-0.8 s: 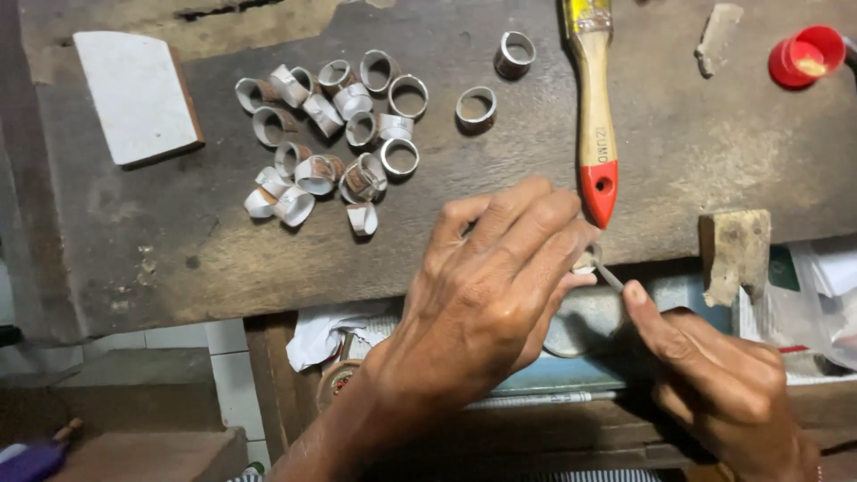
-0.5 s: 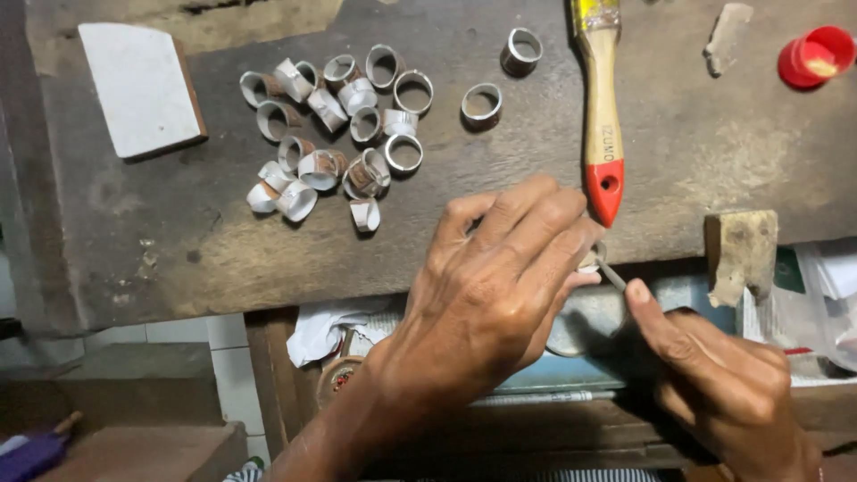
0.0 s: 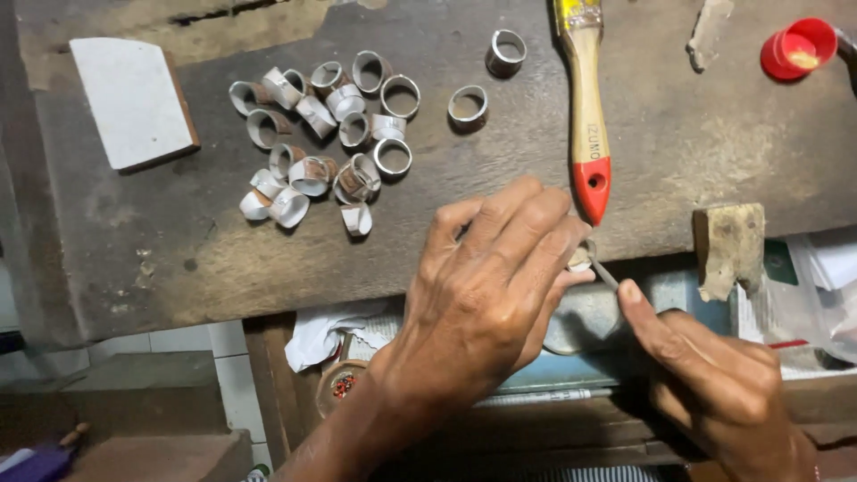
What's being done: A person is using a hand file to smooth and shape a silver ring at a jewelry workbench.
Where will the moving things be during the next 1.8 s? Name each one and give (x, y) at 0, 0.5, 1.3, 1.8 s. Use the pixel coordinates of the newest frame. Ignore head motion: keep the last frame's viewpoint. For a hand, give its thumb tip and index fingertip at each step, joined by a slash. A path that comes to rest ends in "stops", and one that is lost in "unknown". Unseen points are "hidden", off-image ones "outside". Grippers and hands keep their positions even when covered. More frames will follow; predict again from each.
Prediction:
right hand: (656, 339)/(628, 294) (657, 343)/(625, 298) (663, 320)/(628, 278) (661, 334)/(626, 289)

